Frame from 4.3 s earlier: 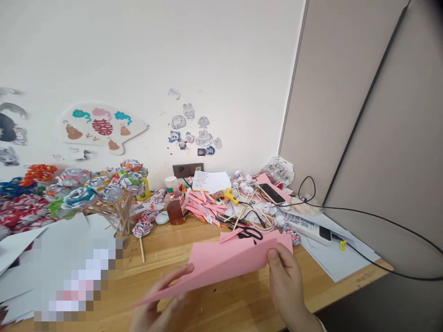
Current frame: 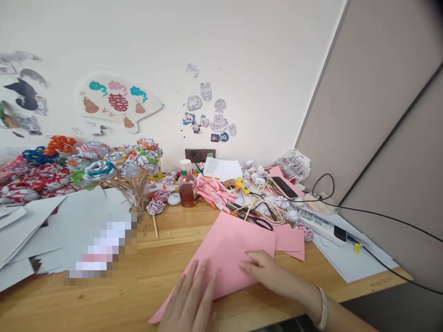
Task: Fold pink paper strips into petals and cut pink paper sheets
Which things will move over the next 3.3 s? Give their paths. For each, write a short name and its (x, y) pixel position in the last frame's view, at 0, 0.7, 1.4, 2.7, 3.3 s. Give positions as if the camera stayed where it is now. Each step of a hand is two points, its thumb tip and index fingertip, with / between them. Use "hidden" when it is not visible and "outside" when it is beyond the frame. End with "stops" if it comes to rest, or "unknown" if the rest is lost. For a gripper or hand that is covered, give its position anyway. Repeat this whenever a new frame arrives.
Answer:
large pink paper sheet: (225, 258) (216, 260) (217, 262) (218, 261) (221, 257)
left hand: (207, 306)/(221, 280) outside/(206, 287) outside/(201, 295) (199, 322)/(200, 298) (189, 314)/(196, 299)
right hand: (240, 262)/(252, 274) (228, 245)/(231, 252) (230, 245)/(234, 253) (226, 241)/(235, 250) (170, 257)/(172, 236)

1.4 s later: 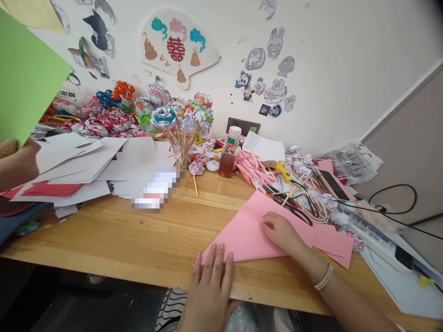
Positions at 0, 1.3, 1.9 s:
left hand: (231, 289)/(234, 255) (228, 275)/(231, 256) (222, 266)/(228, 256)
right hand: (263, 222)/(266, 231) (260, 217)/(265, 228) (214, 215)/(214, 196)

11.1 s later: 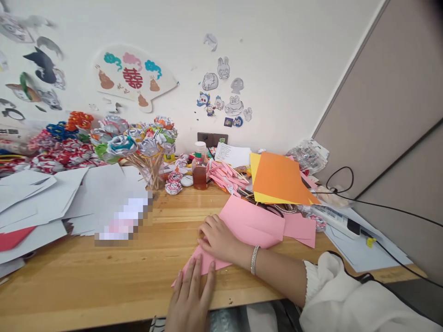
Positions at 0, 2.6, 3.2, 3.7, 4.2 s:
large pink paper sheet: (235, 235) (230, 232) (228, 232) (213, 246) (207, 250)
right hand: (201, 240)/(201, 236) (231, 223)/(226, 218) (250, 222)/(243, 218) (229, 240)/(222, 233) (241, 274)/(226, 254)

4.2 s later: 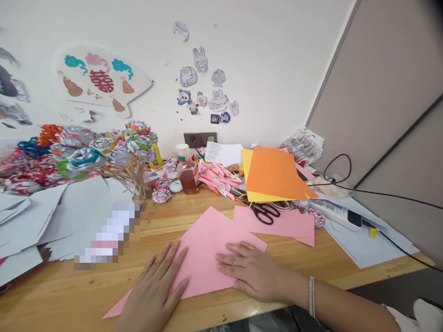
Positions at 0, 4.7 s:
large pink paper sheet: (197, 263) (121, 184)
black scissors: (262, 211) (231, 243)
left hand: (183, 281)/(188, 250) (158, 214)/(153, 219)
right hand: (234, 287)/(217, 266) (243, 279)/(230, 250)

